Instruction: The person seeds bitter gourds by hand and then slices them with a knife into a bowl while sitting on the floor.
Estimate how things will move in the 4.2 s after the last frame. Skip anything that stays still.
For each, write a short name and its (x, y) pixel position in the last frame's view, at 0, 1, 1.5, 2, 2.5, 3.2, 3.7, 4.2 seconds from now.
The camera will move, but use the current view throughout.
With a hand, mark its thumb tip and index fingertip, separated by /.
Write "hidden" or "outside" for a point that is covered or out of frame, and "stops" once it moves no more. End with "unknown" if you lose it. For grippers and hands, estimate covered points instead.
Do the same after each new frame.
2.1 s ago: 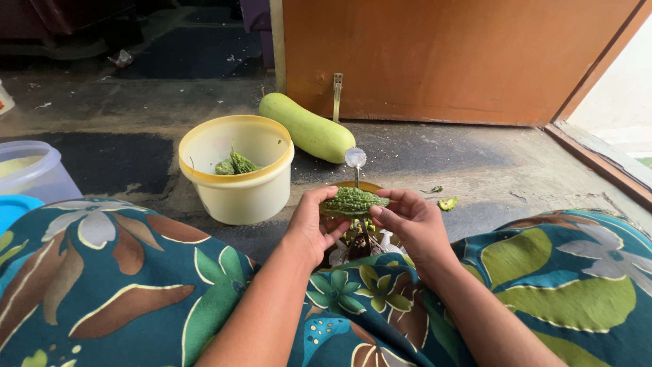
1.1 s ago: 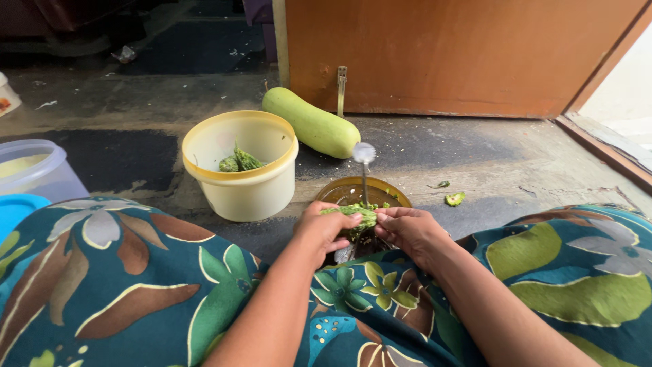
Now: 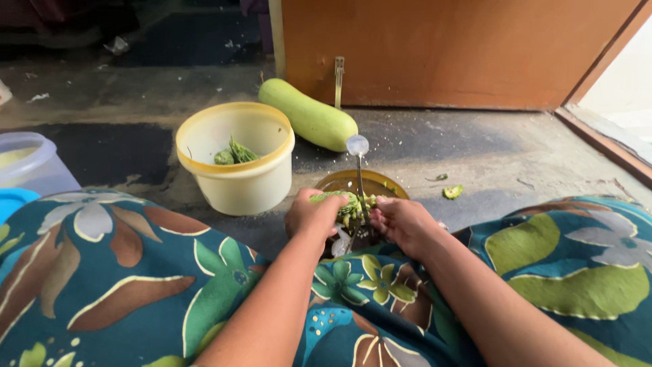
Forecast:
bumpy green bitter gourd: (338, 203) (288, 243) stops
left hand: (345, 197)/(324, 195) (368, 206)/(364, 199) (365, 208)/(364, 205) (364, 206)/(363, 204) (361, 206)/(363, 211) (359, 214)/(362, 219) (362, 203)/(368, 215) (362, 196)/(364, 217)
right hand: (378, 197)/(375, 203) (379, 206)/(376, 202) (375, 204)/(374, 202) (374, 201)/(373, 202) (373, 202)/(373, 206) (374, 210)/(376, 218) (390, 201)/(385, 205) (379, 201)/(377, 204)

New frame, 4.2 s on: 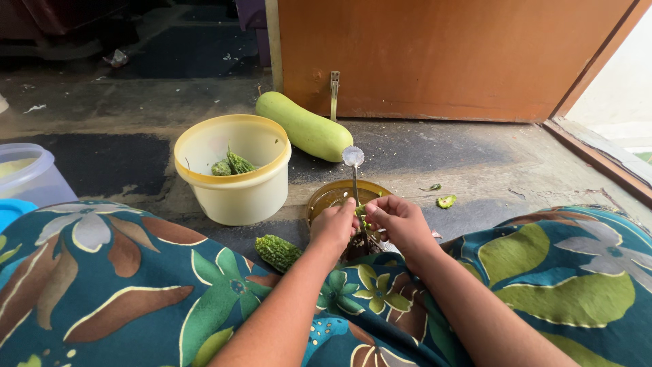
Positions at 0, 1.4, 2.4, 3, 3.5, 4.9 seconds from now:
bumpy green bitter gourd: (279, 253) (279, 253) (279, 253) (279, 253) (279, 253) (370, 222)
small bitter gourd tip piece: (361, 212) (364, 214) hidden (386, 214) (427, 190) (427, 190)
left hand: (355, 203)/(357, 224) (360, 218)/(360, 218) (339, 212)/(336, 210) (323, 210)/(329, 203) (281, 240)/(294, 223) (374, 217)/(374, 225)
right hand: (371, 208)/(370, 211) (371, 215)/(369, 216) (370, 216)/(367, 221) (402, 205)/(386, 190) (455, 201)/(435, 205) (375, 234)/(369, 217)

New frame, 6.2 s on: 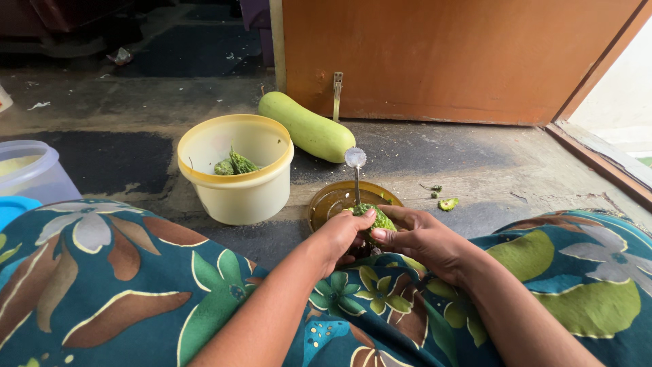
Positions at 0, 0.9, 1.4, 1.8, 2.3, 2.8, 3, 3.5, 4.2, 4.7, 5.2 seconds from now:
bumpy green bitter gourd: (373, 220) (367, 217) (361, 212) (363, 211) (365, 215) (366, 216) (366, 213) (363, 219) (367, 219) (368, 213) (372, 211)
left hand: (374, 211)/(373, 221) (373, 219)/(367, 213) (371, 229)/(355, 203) (368, 228)/(347, 190) (372, 229)/(352, 195) (373, 231)/(350, 197) (373, 224)/(351, 195) (357, 198)/(353, 200) (352, 197)/(357, 200) (355, 192)/(377, 217) (355, 189)/(369, 210)
right hand: (373, 234)/(366, 212) (380, 223)/(371, 206) (367, 238)/(369, 199) (367, 237)/(373, 194) (374, 242)/(375, 205) (374, 241)/(377, 204) (376, 233)/(377, 204) (370, 235)/(376, 204) (358, 242)/(378, 197) (362, 225)/(376, 193) (365, 214)/(372, 194)

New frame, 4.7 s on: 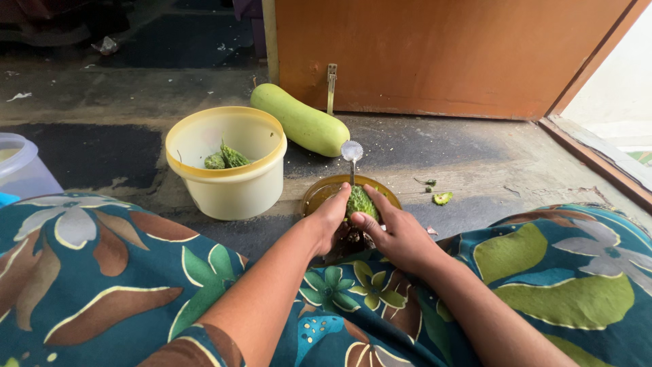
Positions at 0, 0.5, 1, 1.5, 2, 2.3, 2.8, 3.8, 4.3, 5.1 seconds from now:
bumpy green bitter gourd: (361, 205) (364, 203) (364, 203) (366, 206) (363, 198) (365, 197) (368, 205) (366, 200) (313, 164) (331, 174)
left hand: (347, 184)/(370, 209) (348, 181)/(362, 202) (347, 184)/(349, 186) (350, 193)/(355, 203) (349, 185)/(360, 190) (349, 185)/(353, 186) (353, 190)/(345, 195) (373, 224)/(344, 174) (300, 160)/(318, 161) (318, 158)/(328, 164)
right hand: (354, 217)/(369, 185) (358, 206)/(365, 186) (354, 206)/(366, 183) (357, 215)/(373, 191) (354, 201)/(365, 185) (354, 199)/(364, 187) (359, 207)/(365, 197) (461, 239)/(459, 239) (453, 241)/(448, 244) (380, 171)/(370, 165)

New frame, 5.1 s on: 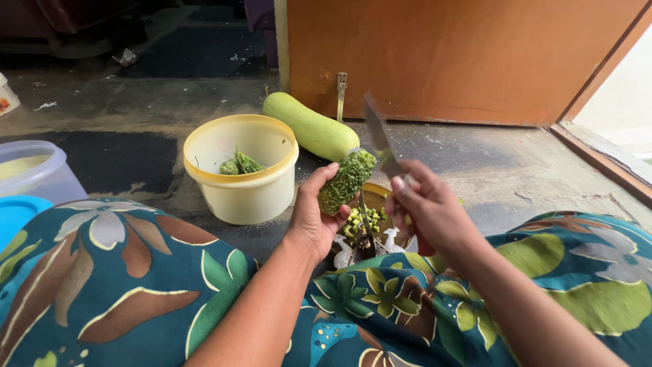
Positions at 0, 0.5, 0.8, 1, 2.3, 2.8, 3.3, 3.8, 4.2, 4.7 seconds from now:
bumpy green bitter gourd: (346, 181) (359, 184) (360, 193) (360, 195) (369, 196) (369, 209) (370, 200) (348, 204) (339, 199) (366, 199)
steel knife with red handle: (387, 153) (394, 163) (395, 180) (392, 183) (387, 199) (374, 188) (370, 172) (394, 184) (404, 181) (394, 162)
left hand: (334, 166)/(343, 171) (347, 167)/(350, 175) (337, 163)/(352, 180) (335, 168)/(352, 182) (336, 149)/(332, 197) (327, 157)/(343, 199) (326, 184)/(358, 207) (315, 176)/(334, 210) (320, 190)/(339, 198) (349, 178)/(358, 188)
right hand: (395, 178)/(385, 172) (397, 181)/(396, 204) (371, 205)/(395, 237) (371, 209)/(403, 247) (368, 218)/(408, 263) (360, 219)/(405, 264) (379, 203)/(404, 251) (412, 191)/(405, 213) (396, 196)/(412, 203) (402, 183)/(391, 200)

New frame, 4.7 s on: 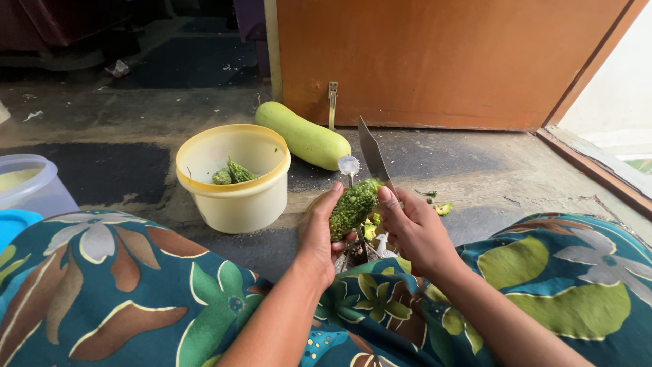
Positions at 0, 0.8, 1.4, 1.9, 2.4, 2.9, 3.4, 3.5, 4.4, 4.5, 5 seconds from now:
bumpy green bitter gourd: (354, 208) (361, 216) (355, 218) (358, 215) (354, 216) (357, 218) (358, 226) (359, 221) (368, 211) (372, 210) (374, 200)
steel knife with red handle: (380, 171) (368, 194) (358, 190) (351, 183) (344, 190) (343, 198) (366, 247) (368, 244) (345, 200) (350, 196) (347, 194)
left hand: (337, 187)/(346, 197) (332, 166)/(368, 193) (338, 168)/(373, 193) (334, 171)/(360, 185) (322, 169)/(353, 186) (336, 165)/(363, 192) (340, 165)/(359, 197) (338, 163)/(360, 198) (296, 177)/(362, 185) (329, 186)/(375, 195) (356, 194)/(381, 196)
right hand: (388, 192)/(378, 209) (359, 223)/(390, 257) (339, 247)/(373, 260) (343, 245)/(383, 243) (342, 246)/(374, 251) (342, 244)/(378, 260) (341, 250)/(381, 274) (341, 248)/(381, 274) (356, 226)/(377, 268) (360, 217)/(382, 262) (355, 228)/(375, 250)

